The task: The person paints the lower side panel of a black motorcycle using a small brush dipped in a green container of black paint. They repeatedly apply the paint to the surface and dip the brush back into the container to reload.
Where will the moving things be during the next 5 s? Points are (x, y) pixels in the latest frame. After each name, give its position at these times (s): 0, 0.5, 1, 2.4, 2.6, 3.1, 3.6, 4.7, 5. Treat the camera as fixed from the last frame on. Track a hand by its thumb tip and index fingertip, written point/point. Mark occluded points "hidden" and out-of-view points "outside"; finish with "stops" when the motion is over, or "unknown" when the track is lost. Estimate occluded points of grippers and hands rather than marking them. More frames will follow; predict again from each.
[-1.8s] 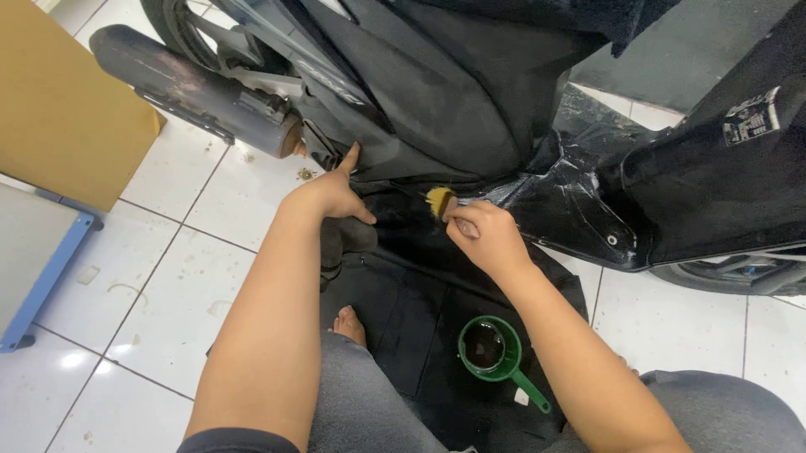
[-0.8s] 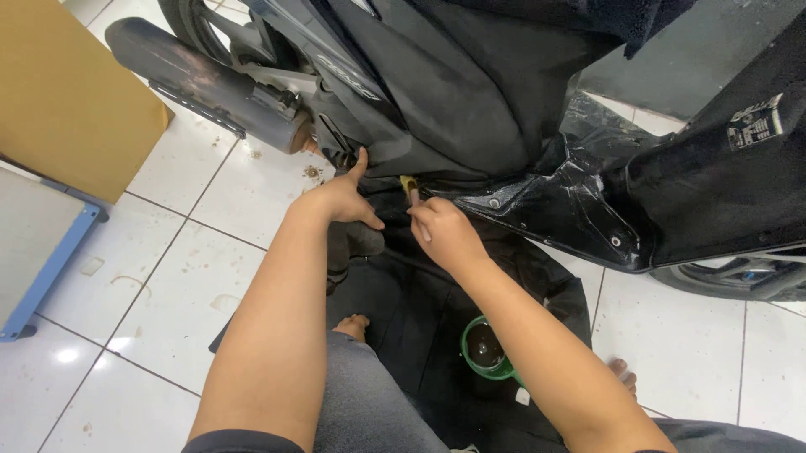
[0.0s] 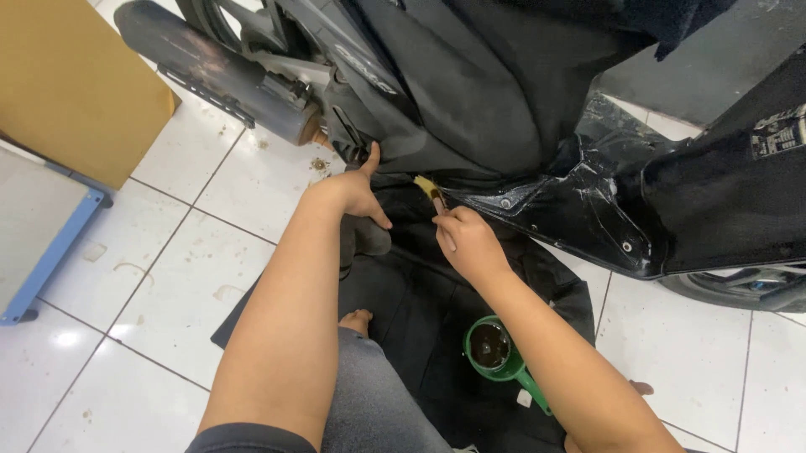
small paintbrush with yellow bristles: (437, 201) (474, 208) (486, 203) (544, 196) (491, 208) (528, 209) (553, 209) (593, 233) (607, 239)
left hand: (393, 232)/(371, 150) (388, 234)/(370, 151) (388, 230)/(367, 152) (389, 236)/(360, 149) (391, 236)/(360, 153) (415, 222)/(362, 143) (412, 222)/(354, 144) (412, 216)/(354, 145) (410, 223)/(355, 145)
right hand: (440, 229)/(436, 221) (474, 228)/(471, 221) (493, 213)/(496, 202) (547, 208)/(553, 201) (492, 213)/(494, 205) (537, 212)/(536, 204) (556, 214)/(556, 208) (595, 234)/(593, 230) (601, 243)/(602, 239)

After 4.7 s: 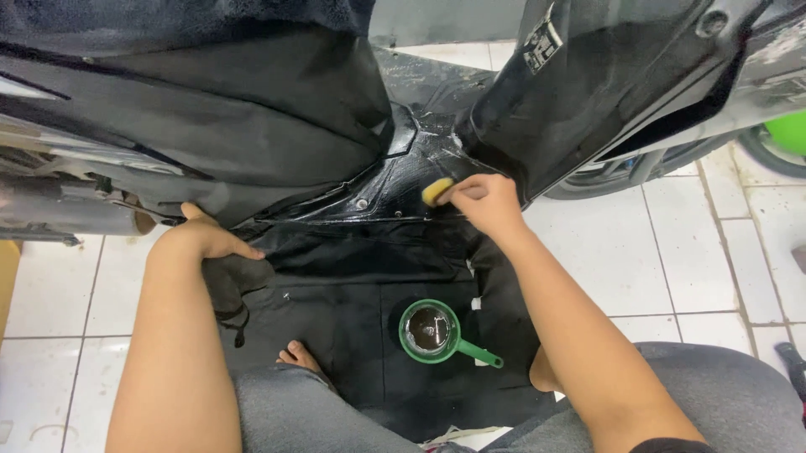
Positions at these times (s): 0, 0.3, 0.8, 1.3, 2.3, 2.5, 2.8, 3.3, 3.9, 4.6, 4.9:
small paintbrush with yellow bristles: (451, 193) (470, 189) (462, 177) (464, 153) (467, 155) (472, 162) (476, 168) (487, 171) (502, 179) (502, 177) (487, 179)
left hand: (267, 260)/(180, 215) (273, 265)/(186, 213) (276, 265)/(186, 216) (276, 262)/(182, 214) (265, 255)/(174, 207) (266, 255)/(173, 203) stops
right hand: (450, 193)/(451, 189) (465, 197)/(467, 192) (458, 182)/(457, 176) (457, 175)/(453, 177) (464, 183)/(457, 179) (476, 184)/(465, 182) (473, 193)/(466, 187) (486, 194)/(477, 191) (494, 209)/(488, 204) (489, 205)/(485, 199) (486, 196)/(476, 192)

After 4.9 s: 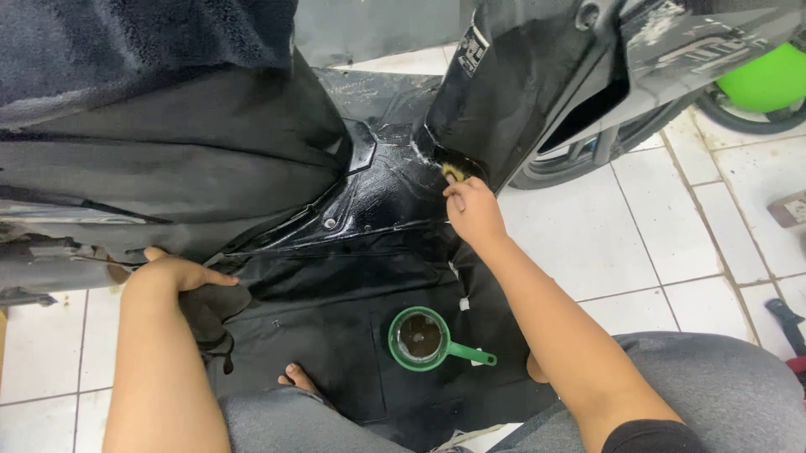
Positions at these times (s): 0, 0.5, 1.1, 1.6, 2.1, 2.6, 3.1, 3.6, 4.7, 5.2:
small paintbrush with yellow bristles: (453, 181) (414, 162) (387, 154) (380, 150) (381, 142) (373, 143) (385, 154) (382, 177) (421, 187) (401, 221)
left hand: (238, 285)/(140, 248) (251, 289)/(148, 257) (246, 288)/(146, 261) (246, 290)/(150, 262) (248, 292)/(148, 262) (247, 292)/(153, 265) (250, 289)/(155, 268) (243, 285)/(152, 259) stops
right hand: (455, 197)/(445, 195) (418, 165)/(419, 158) (397, 162)/(400, 153) (385, 156)/(388, 149) (390, 151)/(394, 145) (384, 145)/(382, 138) (392, 158)/(390, 152) (394, 177)/(389, 169) (422, 195)/(420, 189) (411, 228)/(408, 222)

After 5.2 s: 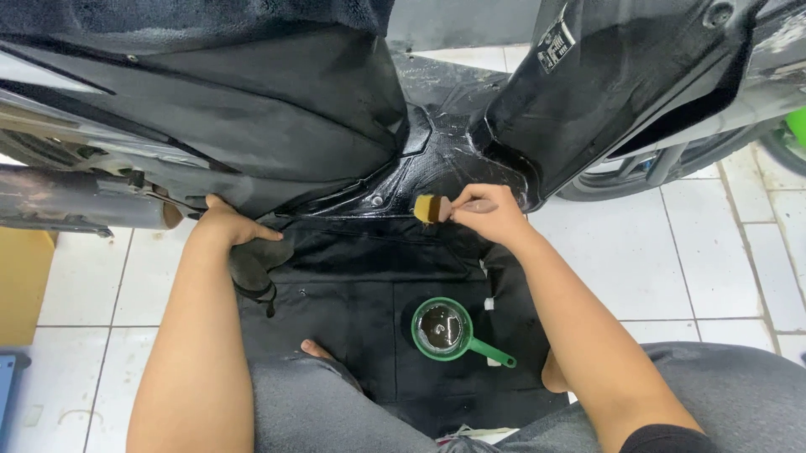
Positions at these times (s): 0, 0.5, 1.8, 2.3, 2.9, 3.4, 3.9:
small paintbrush with yellow bristles: (447, 209) (474, 204) (436, 196) (430, 203) (433, 202) (429, 202) (409, 196)
right hand: (456, 218)/(454, 211) (472, 209)/(475, 204) (441, 199)/(440, 196) (434, 206)/(436, 204) (433, 205)/(434, 202) (435, 204)/(435, 202) (419, 201)/(415, 195)

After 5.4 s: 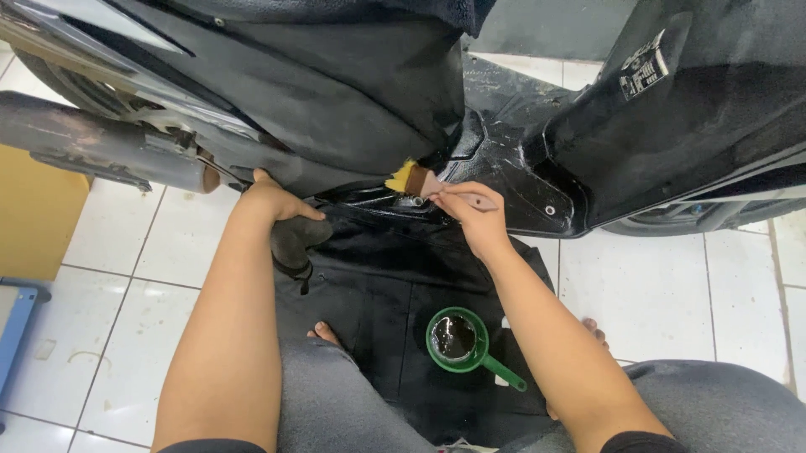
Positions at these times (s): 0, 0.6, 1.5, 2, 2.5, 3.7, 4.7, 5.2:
small paintbrush with yellow bristles: (432, 186) (461, 166) (436, 172) (455, 165) (466, 154) (473, 146) (471, 140) (475, 120)
right hand: (434, 195)/(439, 190) (465, 180)/(464, 183) (431, 197)/(435, 205) (446, 178)/(452, 188) (464, 171)/(471, 181) (478, 157)/(488, 165) (485, 148)/(502, 158) (481, 138)/(492, 152)

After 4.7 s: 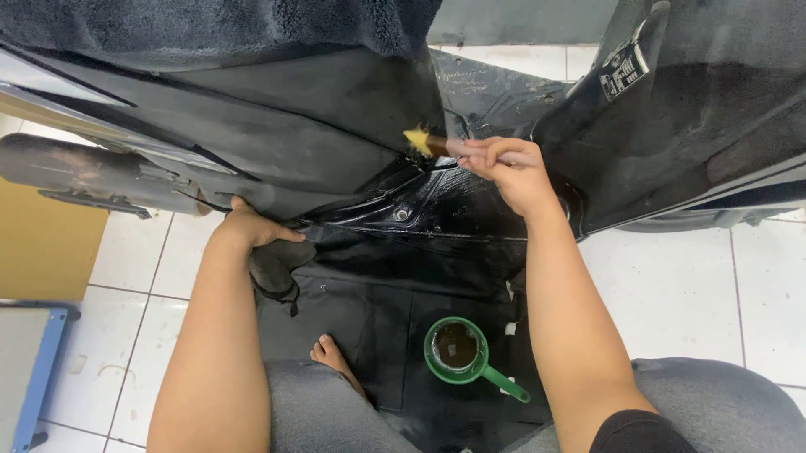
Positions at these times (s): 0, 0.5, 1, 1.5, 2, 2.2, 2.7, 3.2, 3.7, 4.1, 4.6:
small paintbrush with yellow bristles: (451, 148) (453, 129) (471, 110) (472, 111) (475, 104) (450, 121) (451, 121) (434, 119) (448, 113) (462, 120) (466, 126)
right hand: (466, 157)/(485, 166) (461, 146)/(474, 160) (482, 127)/(489, 141) (485, 129)/(494, 142) (486, 121)/(491, 129) (465, 137)/(474, 152) (464, 135)/(474, 147) (442, 140)/(453, 153) (457, 136)/(461, 147) (469, 130)/(472, 131) (480, 132)/(487, 132)

